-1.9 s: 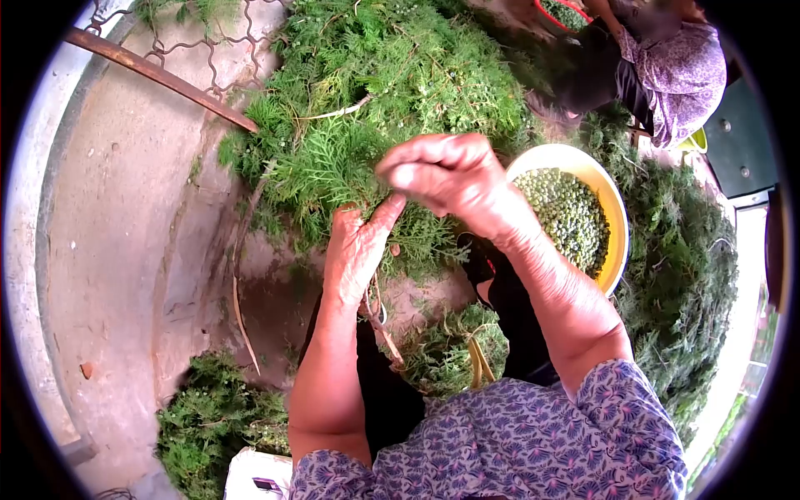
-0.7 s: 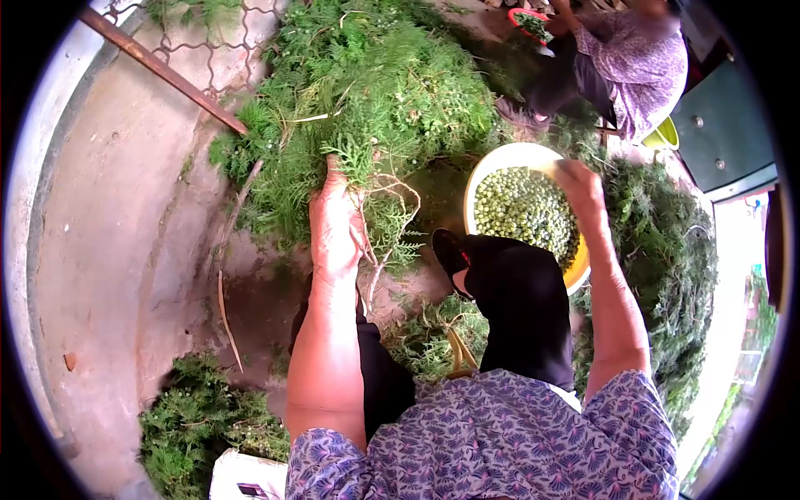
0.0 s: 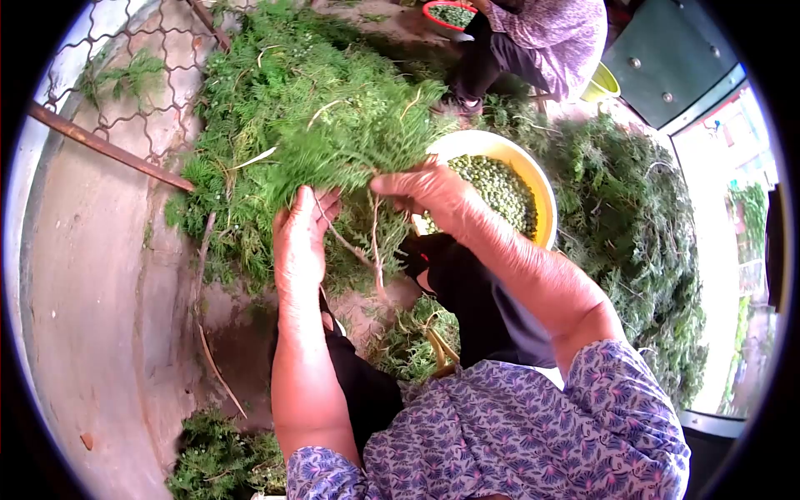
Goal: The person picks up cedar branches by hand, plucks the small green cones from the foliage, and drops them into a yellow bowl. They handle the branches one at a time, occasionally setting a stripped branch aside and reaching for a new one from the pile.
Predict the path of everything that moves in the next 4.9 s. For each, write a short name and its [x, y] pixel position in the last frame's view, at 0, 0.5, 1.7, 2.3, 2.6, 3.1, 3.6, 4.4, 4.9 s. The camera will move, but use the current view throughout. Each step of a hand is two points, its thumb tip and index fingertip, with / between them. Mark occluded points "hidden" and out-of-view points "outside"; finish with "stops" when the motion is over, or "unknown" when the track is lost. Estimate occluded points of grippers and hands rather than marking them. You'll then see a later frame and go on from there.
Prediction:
forked cedar branch: [362, 156] [648, 188] hidden hidden hidden hidden hidden hidden hidden
large cedar branch with green cones: hidden hidden [355, 124] [353, 120] [350, 118] [318, 134] [312, 102] [405, 358] [427, 420]
left hand: [298, 189]/[315, 178] [247, 209]/[259, 199] [187, 264]/[195, 253] [196, 244]/[202, 238] [203, 236]/[210, 229] [214, 223]/[219, 212] [203, 245]/[198, 234] [309, 385]/[330, 361] [405, 407]/[406, 400]
right hand: [375, 185]/[384, 187] [690, 197]/[687, 193] [367, 197]/[370, 194] [388, 143]/[390, 128] [364, 148]/[371, 144] [323, 145]/[332, 151] [383, 122]/[384, 113] [483, 248]/[468, 221] [405, 409]/[391, 378]

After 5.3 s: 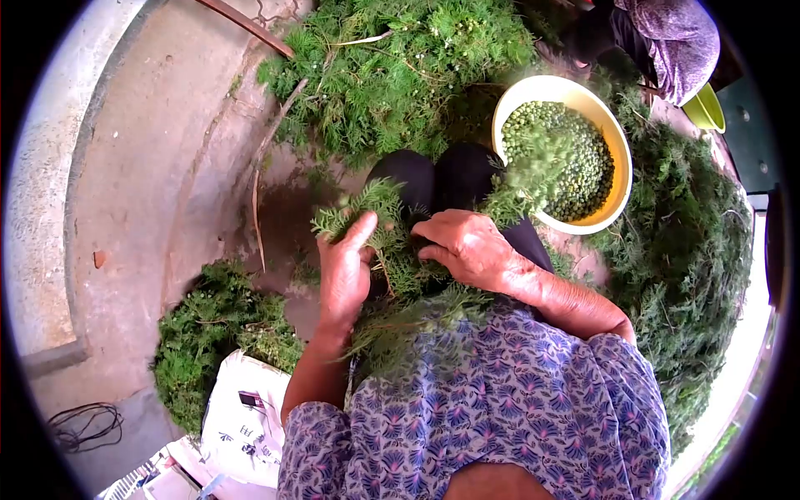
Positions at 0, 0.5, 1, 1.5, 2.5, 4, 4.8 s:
large cedar branch with green cones: [419, 262] [414, 238] [425, 238] [417, 241] [426, 219] [424, 225] [423, 213]
left hand: [372, 219]/[374, 209] [369, 195]/[374, 186] [372, 204]/[375, 197] [335, 197]/[319, 182] [390, 188]/[383, 181] [395, 191]/[389, 190] [363, 177]/[364, 171]
right hand: [424, 253]/[427, 235] [380, 186]/[372, 154] [424, 129]/[416, 130] [425, 159]/[419, 161] [421, 159]/[416, 150] [396, 191]/[399, 173] [541, 118]/[536, 102]

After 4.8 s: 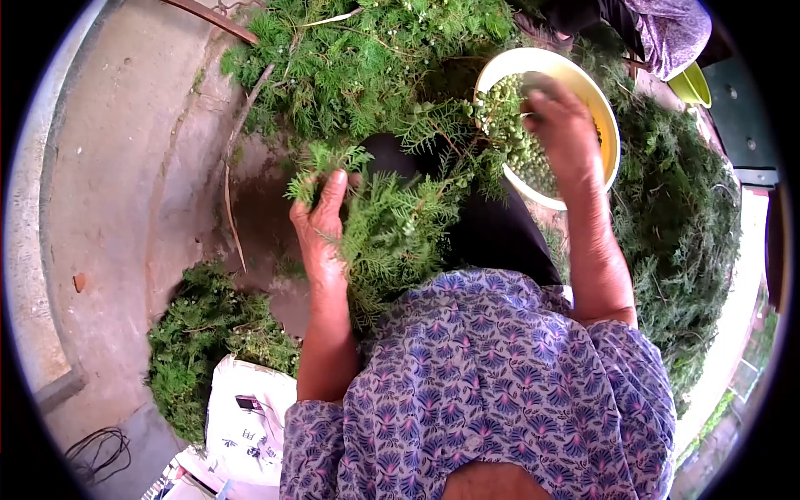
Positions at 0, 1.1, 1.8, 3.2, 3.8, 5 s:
large cedar branch with green cones: [406, 206] [413, 197] [426, 185] [427, 179] [440, 180] [447, 185]
left hand: [336, 172]/[336, 164] [406, 254]/[392, 234] [418, 162]/[414, 159] [442, 142]/[439, 146] [447, 157]/[446, 157] [456, 172]/[456, 184]
right hand: [534, 95]/[527, 78] [468, 192]/[467, 176] [489, 187]/[483, 171] [453, 130]/[457, 118] [484, 125]/[482, 118] [490, 142]/[469, 155]

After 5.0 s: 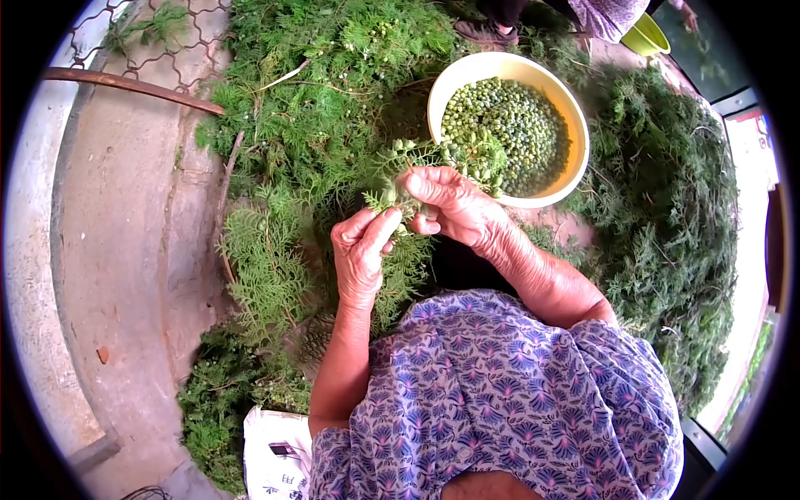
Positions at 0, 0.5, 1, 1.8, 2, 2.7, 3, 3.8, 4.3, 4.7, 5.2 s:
large cedar branch with green cones: [388, 225] [388, 232] [385, 220] [374, 226] [373, 231] [403, 217] [417, 221] stops
left hand: [392, 211]/[397, 221] [391, 214]/[393, 225] [343, 207]/[355, 198] [394, 252]/[393, 248] [409, 260]/[405, 253] [406, 184]/[396, 188] [425, 187]/[402, 192] [404, 196]/[408, 192] [413, 196]/[415, 196] [412, 190]/[416, 184] [412, 193]/[416, 190]
right hand: [416, 176]/[402, 192] [393, 206]/[384, 200] [545, 99]/[531, 95] [384, 196]/[375, 185] [381, 203]/[381, 197] [474, 138]/[478, 132] [446, 187]/[447, 182] [420, 204]/[406, 180] [431, 176]/[428, 170] [454, 159]/[448, 151] [457, 139]/[450, 131]

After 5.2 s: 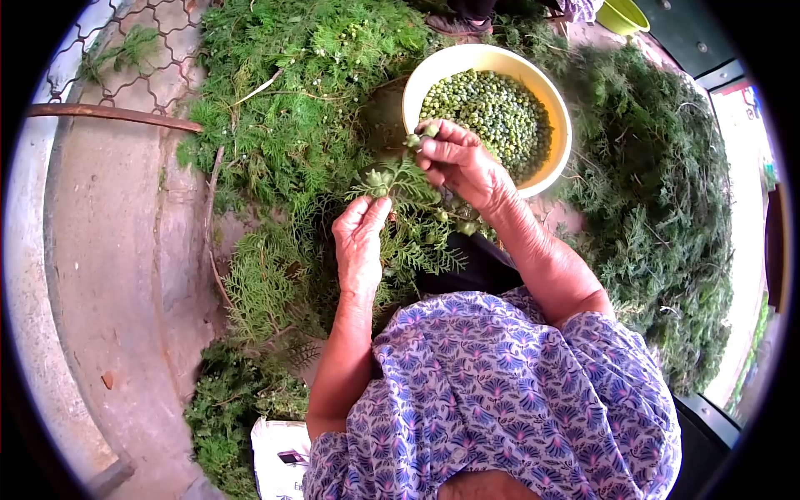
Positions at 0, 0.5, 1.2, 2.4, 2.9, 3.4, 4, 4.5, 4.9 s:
large cedar branch with green cones: [394, 230] [394, 230] [392, 234] [395, 238] [417, 228] [422, 223] [392, 246] [398, 251] [397, 253]
left hand: [386, 200]/[390, 195] [385, 203]/[392, 198] [391, 201]/[397, 204] [370, 201]/[371, 196] [392, 196]/[394, 182] [415, 196]/[410, 190] [387, 206]/[390, 210] [404, 224]/[403, 234] [398, 221]/[400, 219]
right hand: [426, 141]/[420, 133] [401, 182]/[387, 160] [400, 206]/[392, 185] [508, 112]/[513, 89] [449, 155]/[446, 144] [436, 175]/[420, 148] [399, 191]/[388, 172] [458, 126]/[459, 120] [408, 217]/[406, 195]

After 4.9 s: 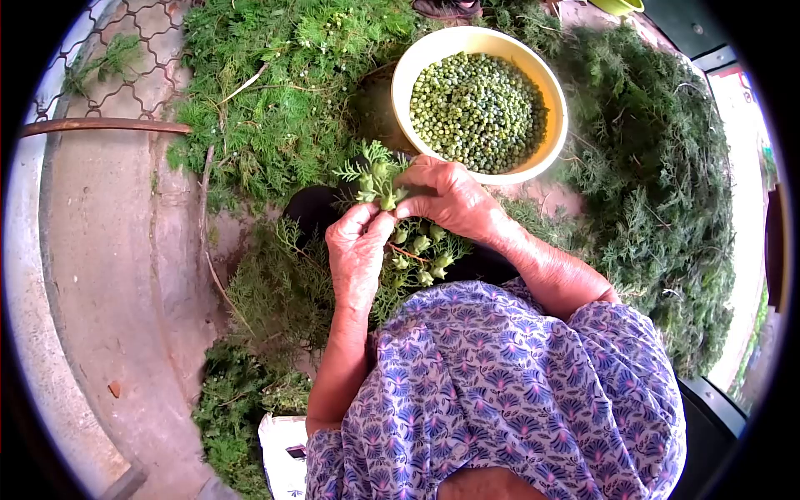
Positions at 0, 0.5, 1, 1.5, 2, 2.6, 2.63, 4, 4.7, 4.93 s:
handful of small green cones: [443, 125] [443, 147] hidden hidden hidden [436, 174] [435, 177] hidden [483, 99] hidden
left hand: [391, 211]/[393, 209] [397, 207]/[396, 211] [400, 207]/[396, 204] [406, 199]/[402, 198] [404, 195]/[399, 186] [388, 193]/[388, 182] [386, 194]/[387, 181] [398, 201]/[388, 187] [387, 196]/[388, 192] [379, 196]/[383, 193]
right hand: [401, 207]/[398, 184] [436, 171]/[431, 148] [428, 155]/[422, 159] [399, 196]/[394, 166] [430, 143]/[424, 141] [426, 159]/[413, 152] [423, 161]/[409, 155] [416, 166]/[408, 157] [463, 108]/[474, 88] [522, 90]/[515, 69]

